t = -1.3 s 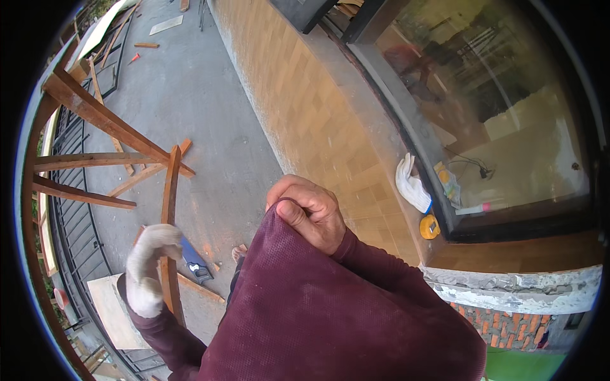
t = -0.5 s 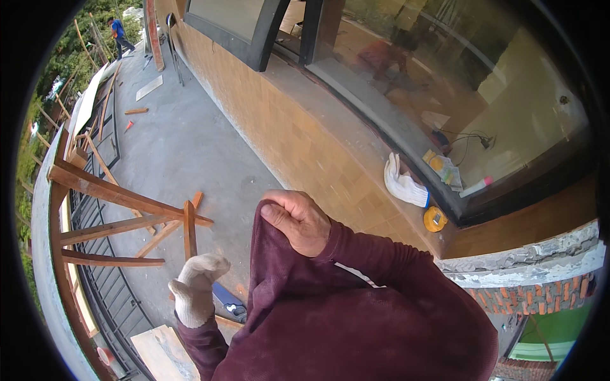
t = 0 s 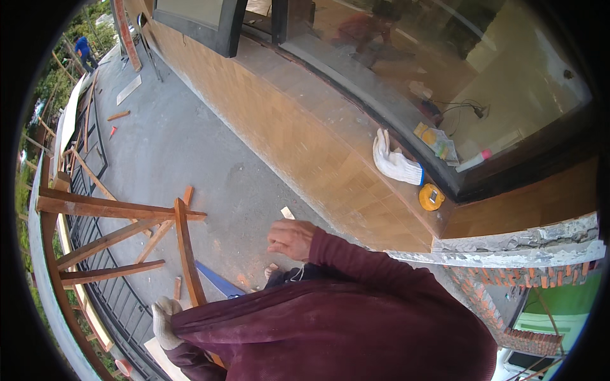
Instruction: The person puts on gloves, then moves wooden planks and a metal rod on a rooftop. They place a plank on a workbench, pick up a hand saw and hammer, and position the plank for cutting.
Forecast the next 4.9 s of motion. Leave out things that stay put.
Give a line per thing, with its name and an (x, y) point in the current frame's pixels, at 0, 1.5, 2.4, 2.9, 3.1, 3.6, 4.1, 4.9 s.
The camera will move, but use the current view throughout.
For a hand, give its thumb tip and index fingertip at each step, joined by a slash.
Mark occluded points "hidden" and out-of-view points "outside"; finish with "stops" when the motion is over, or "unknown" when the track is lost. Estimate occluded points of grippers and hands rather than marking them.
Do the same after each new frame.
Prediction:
left hand: (150, 304)/(166, 307) (170, 211)/(176, 210) (117, 111)/(119, 116) (102, 131)/(107, 133) (103, 146)/(106, 144) (85, 140)/(86, 140) (77, 157)/(76, 161) (65, 167)/(66, 170)
right hand: (269, 251)/(274, 243) (193, 190)/(193, 192) (123, 108)/(122, 107) (94, 130)/(97, 130) (95, 141)/(98, 141) (100, 155)/(102, 160) (80, 186)/(81, 193) (72, 187)/(74, 193)

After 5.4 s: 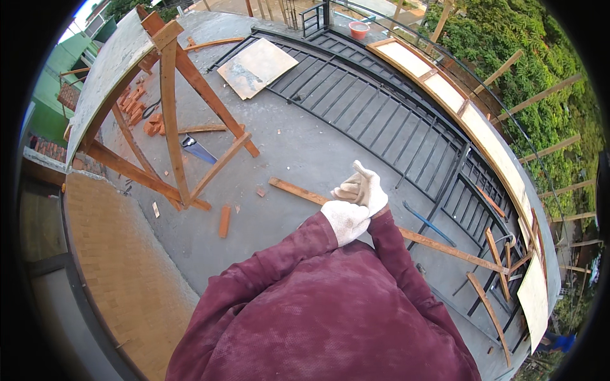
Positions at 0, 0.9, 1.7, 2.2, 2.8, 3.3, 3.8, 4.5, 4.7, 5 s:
left hand: (365, 220)/(358, 218) (373, 245)/(372, 240) (337, 255)/(347, 253) (335, 246)/(344, 247) (353, 249)/(357, 252) (366, 211)/(366, 225) (406, 182)/(408, 198) (363, 201)/(363, 190) (361, 207)/(356, 200) (365, 218)/(360, 216)
right hand: (369, 163)/(346, 172) (377, 197)/(378, 191) (354, 263)/(354, 273) (328, 269)/(330, 278) (317, 293)/(288, 260) (329, 286)/(307, 257) (323, 231)/(296, 173) (361, 142)/(384, 115) (373, 152)/(393, 121) (385, 156)/(387, 131)

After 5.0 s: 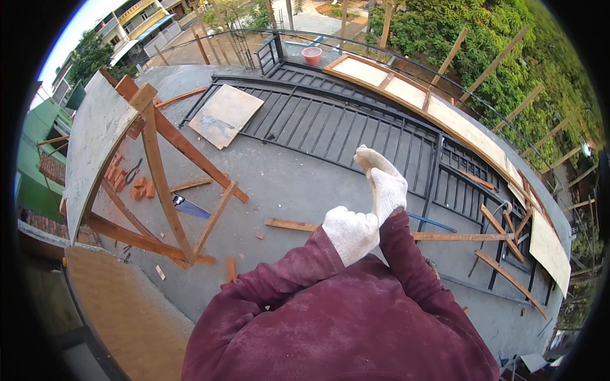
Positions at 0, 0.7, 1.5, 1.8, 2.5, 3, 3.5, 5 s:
left hand: (370, 231)/(365, 230) (368, 215)/(371, 209) (368, 238)/(376, 238) (353, 255)/(365, 257) (355, 248)/(364, 253) (355, 218)/(359, 230) (395, 225)/(400, 235) (440, 327)/(448, 324)
right hand: (373, 173)/(369, 151) (371, 174)/(389, 155) (383, 237)/(325, 202) (367, 249)/(372, 275) (373, 257)/(374, 263) (332, 290)/(305, 281) (321, 302)/(273, 273) (448, 323)/(439, 319)

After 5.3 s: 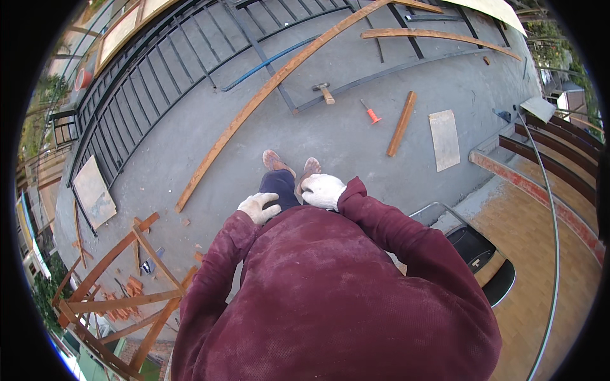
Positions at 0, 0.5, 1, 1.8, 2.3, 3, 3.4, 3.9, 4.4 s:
long wooden plank: (267, 90) (267, 90) (267, 90) (267, 90) (267, 90) (267, 90) (267, 90) (306, 55) (330, 39)
left hand: (278, 207)/(276, 195) (256, 180)/(257, 178) (284, 177)/(284, 178) (288, 218)/(289, 216) (319, 207)/(326, 210) (283, 172)/(283, 179) (267, 112)/(255, 96) (263, 103)/(254, 89) (260, 109)/(248, 86)
right hand: (304, 196)/(304, 193) (310, 178)/(312, 179) (384, 137)/(382, 140) (363, 160)/(363, 161) (356, 189)/(359, 182) (331, 164)/(328, 170) (350, 114)/(352, 115) (373, 145)/(380, 146) (384, 151)/(392, 153)

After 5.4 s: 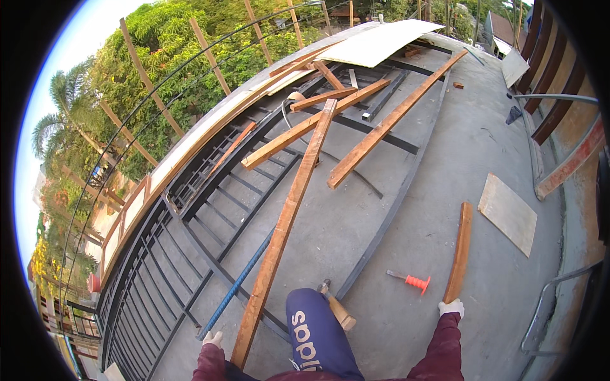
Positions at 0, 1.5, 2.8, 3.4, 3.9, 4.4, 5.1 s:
short wooden plank: (461, 252) (420, 318) (228, 327) (218, 373) (218, 373) (250, 309) (253, 303)
blue metal crowbar: (237, 284) (170, 364) hidden (190, 274) (153, 316) (134, 307) (132, 323)
left hand: (222, 331)/(213, 330) (124, 378)/outside unknown
right hand: (441, 305)/(453, 303) (409, 339)/(418, 331) (229, 336)/(235, 332) (54, 309)/(61, 321) (87, 364)/(72, 328) (277, 337)/(271, 308) (287, 328)/(277, 303)

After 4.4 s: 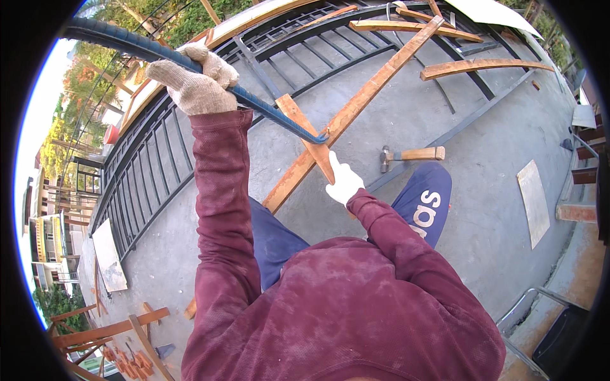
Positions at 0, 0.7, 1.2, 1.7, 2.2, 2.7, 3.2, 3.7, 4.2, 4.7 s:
short wooden plank: (314, 146) (317, 141) (318, 140) (316, 136) (317, 135) (322, 134) (328, 146) (323, 141) (267, 159) (237, 203)
blue metal crowbar: (210, 76) (196, 93) (200, 145) (206, 178) (244, 197) (272, 191) (274, 208) (255, 231) (267, 207) (239, 169)
left hand: (139, 77)/(204, 47) (139, 117)/(199, 78) unknown
right hand: (327, 186)/(334, 152) (341, 180)/(341, 150) (341, 180)/(344, 149) (341, 178)/(349, 148) (346, 176)/(356, 146) (347, 176)/(359, 150) (341, 145)/(352, 137) (336, 159)/(338, 139) (282, 166)/(279, 150) (267, 120)/(238, 116)

